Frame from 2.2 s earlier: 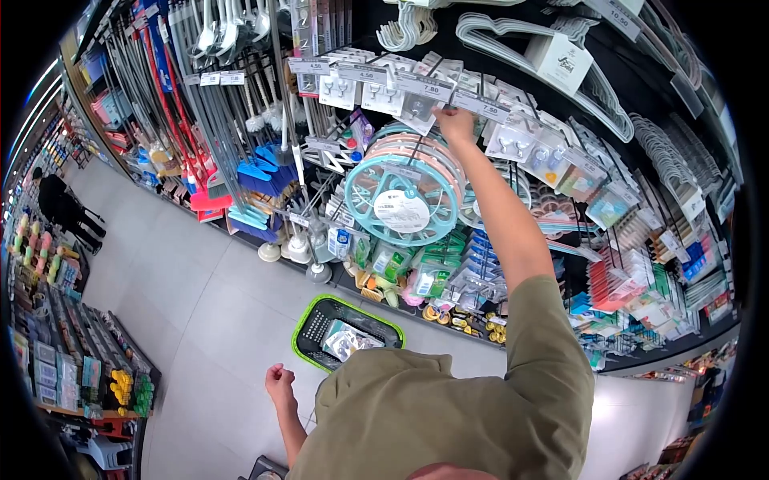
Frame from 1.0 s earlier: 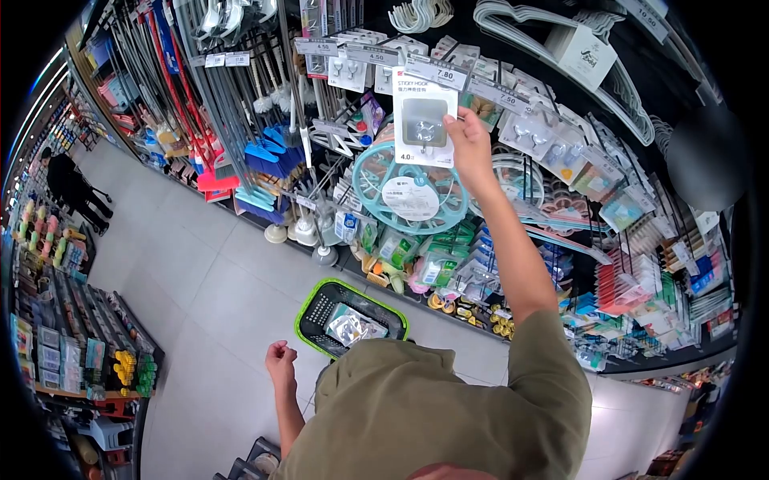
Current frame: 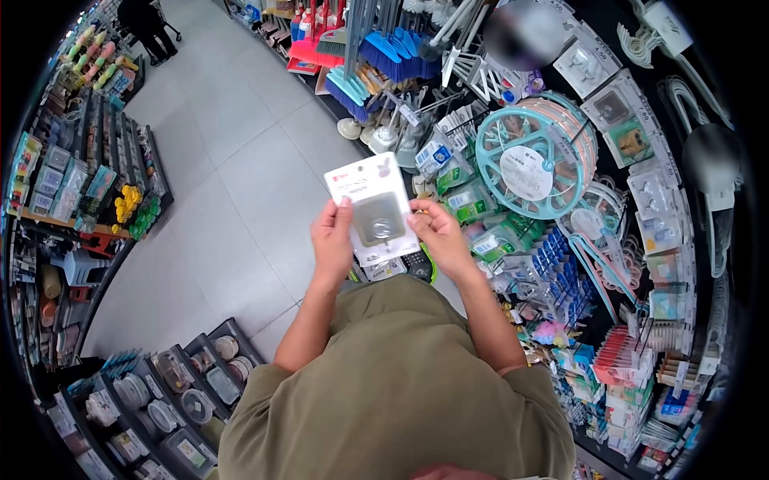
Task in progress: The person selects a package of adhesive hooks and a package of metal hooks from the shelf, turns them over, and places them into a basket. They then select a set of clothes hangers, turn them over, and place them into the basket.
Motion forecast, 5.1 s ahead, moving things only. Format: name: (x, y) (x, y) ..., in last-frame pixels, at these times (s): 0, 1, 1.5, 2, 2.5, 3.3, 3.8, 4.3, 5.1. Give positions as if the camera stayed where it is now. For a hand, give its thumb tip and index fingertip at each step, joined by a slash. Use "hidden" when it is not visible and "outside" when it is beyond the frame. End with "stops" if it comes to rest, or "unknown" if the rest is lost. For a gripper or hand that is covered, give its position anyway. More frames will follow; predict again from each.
white card of square adhesive hook: (374, 210) (275, 222) (262, 221) (257, 220) (269, 214) (285, 187) (302, 151) (319, 167) (326, 168)
left hand: (345, 201)/(357, 197) (239, 203)/(249, 200) (227, 204)/(236, 201) (225, 206)/(234, 204) (250, 186)/(259, 185) (287, 139)/(293, 141) (305, 97)/(311, 104) (280, 139)/(283, 146) (274, 178)/(277, 182)
right hand: (412, 218)/(405, 209) (416, 231)/(413, 229) (402, 225)/(399, 224) (405, 208)/(402, 207) (425, 218)/(422, 219) (432, 175)/(429, 177) (394, 157)/(393, 158) (325, 137)/(323, 139) (320, 169)/(319, 168)

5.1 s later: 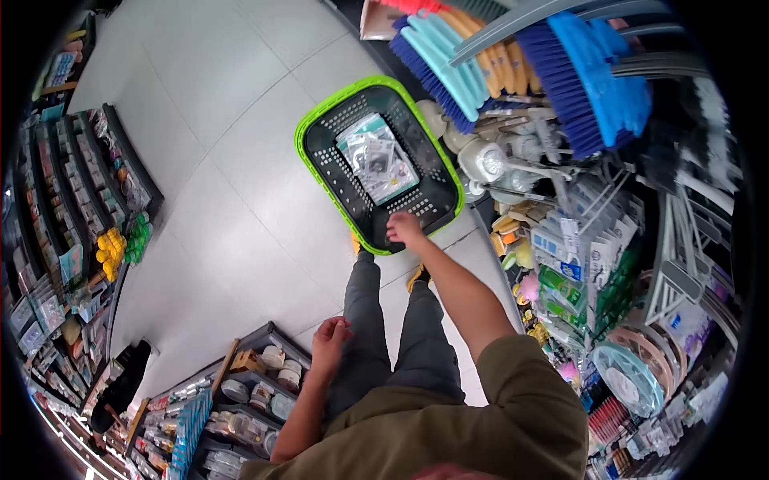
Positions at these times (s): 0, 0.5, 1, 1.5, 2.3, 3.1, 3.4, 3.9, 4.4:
white HOOKS card with two metal hooks: hidden hidden hidden hidden hidden hidden hidden (642, 460) outside
left hand: (342, 322)/(346, 319) (315, 311)/(317, 310) (337, 286)/(337, 283) (374, 312)/(371, 307) (372, 349)/(370, 345) (343, 333)/(341, 331) (360, 346)/(359, 344) (533, 460)/(531, 443) outside
right hand: (390, 222)/(389, 219) (464, 317)/(464, 319) (460, 359)/(460, 358) (476, 373)/(480, 368) (659, 465)/(661, 461) unknown

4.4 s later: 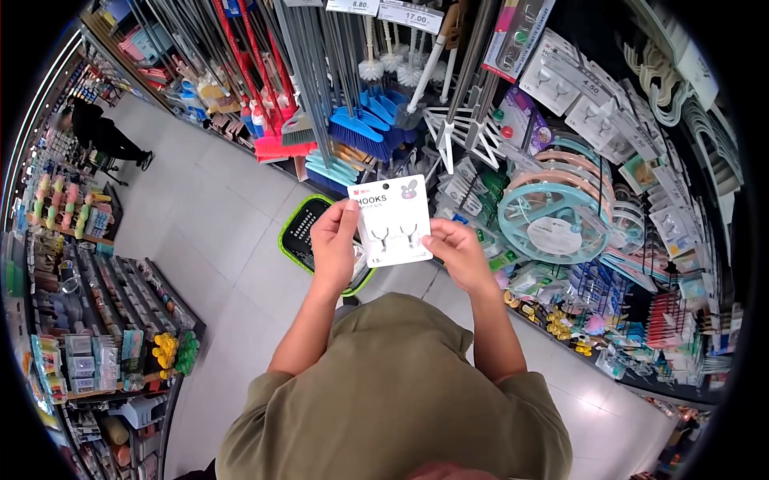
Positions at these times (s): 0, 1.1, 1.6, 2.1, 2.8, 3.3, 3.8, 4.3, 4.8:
white HOOKS card with two metal hooks: (392, 221) (379, 227) (377, 228) (372, 232) (394, 204) (393, 202) (365, 192) (357, 188) (336, 181)
left hand: (350, 204)/(365, 205) (352, 202)/(365, 210) (345, 201)/(362, 209) (332, 206)/(355, 213) (352, 224)/(368, 232) (352, 231)/(371, 232) (344, 235)/(357, 223) (340, 235)/(351, 221) (293, 218)/(287, 201)
right hand: (426, 236)/(416, 226) (397, 190)/(386, 202) (407, 194)/(391, 207) (404, 196)/(387, 209) (443, 178)/(418, 184) (440, 179)/(418, 181) (375, 227)/(397, 204) (362, 220)/(385, 199) (368, 184)/(330, 172)

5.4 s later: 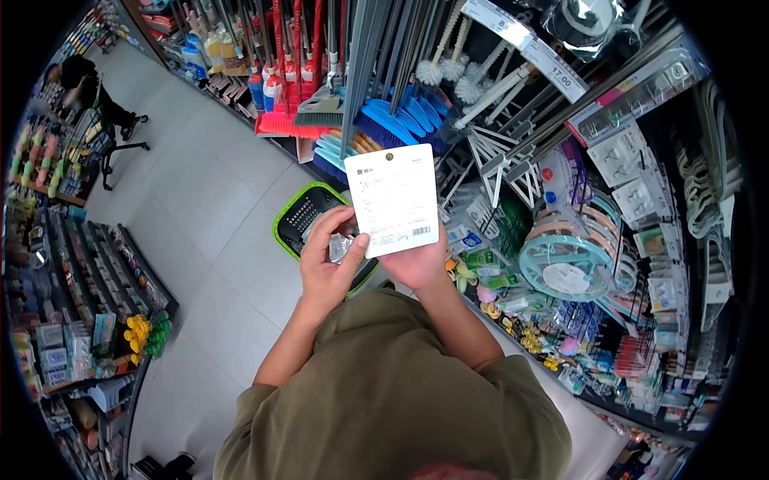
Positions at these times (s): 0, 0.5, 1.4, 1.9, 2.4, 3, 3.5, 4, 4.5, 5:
white HOOKS card with two metal hooks: (393, 200) (443, 194) (456, 175) (399, 165) (370, 168) (365, 172) (354, 176) (358, 169) (356, 177) (334, 203)
left hand: (366, 238)/(354, 212) (424, 239)/(412, 212) (424, 209)/(422, 191) (355, 201)/(352, 187) (327, 211)/(324, 195) (324, 214)/(321, 199) (314, 219)/(312, 206) (320, 211)/(318, 198) (314, 198)/(306, 180) (307, 188)/(315, 184)
right hand: (430, 203)/(388, 185) (469, 197)/(436, 182) (480, 187)/(454, 166) (433, 172)/(398, 155) (405, 170)/(366, 156) (401, 173)/(361, 160) (390, 175)/(350, 164) (393, 169)/(353, 159) (393, 174)/(353, 164) (374, 192)/(343, 194)

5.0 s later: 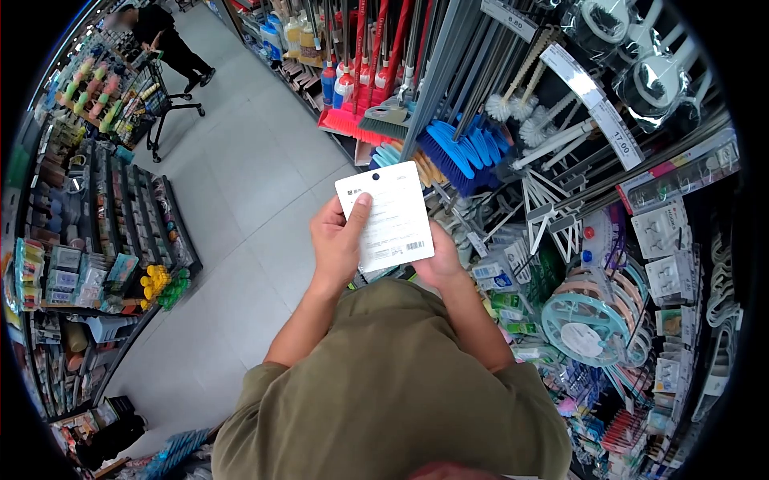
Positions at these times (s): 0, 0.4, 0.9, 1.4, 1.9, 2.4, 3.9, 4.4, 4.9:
white HOOKS card with two metal hooks: (386, 216) (384, 228) (381, 228) (384, 228) (386, 234) (392, 230) (384, 208) (379, 205) (372, 202)
left hand: (365, 197)/(373, 194) (370, 211)/(375, 206) (363, 210)/(372, 208) (353, 211)/(370, 212) (353, 214)/(372, 218) (359, 211)/(379, 212) (347, 199)/(377, 194) (355, 201)/(373, 195) (364, 204)/(365, 195)
right hand: (425, 215)/(395, 209) (395, 218)/(388, 206) (395, 213)/(385, 206) (406, 210)/(391, 204) (408, 212)/(393, 208) (415, 210)/(398, 204) (415, 207)/(421, 192) (396, 207)/(404, 187) (389, 210)/(404, 191)

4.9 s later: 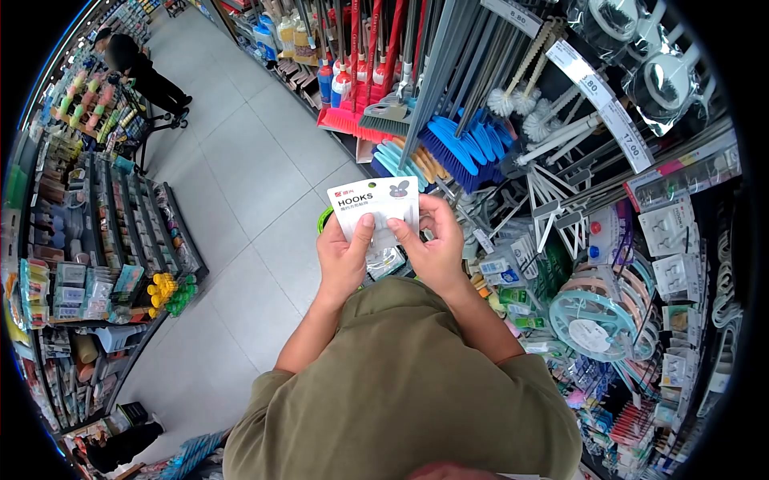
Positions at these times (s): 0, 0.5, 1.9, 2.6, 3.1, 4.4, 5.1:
white HOOKS card with two metal hooks: (376, 214) (370, 216) (365, 235) (355, 239) (353, 239) (377, 209) (381, 255)
left hand: (368, 217)/(369, 206) (361, 215)/(365, 204) (356, 249)/(354, 232) (344, 243)/(348, 230) (341, 240)/(346, 226) (333, 222)/(337, 225) (351, 280)/(347, 288)
right hand: (394, 222)/(408, 201) (385, 222)/(399, 203) (382, 239)/(384, 229) (374, 236)/(374, 228) (373, 236)/(368, 229) (394, 223)/(394, 225) (387, 255)/(387, 256)

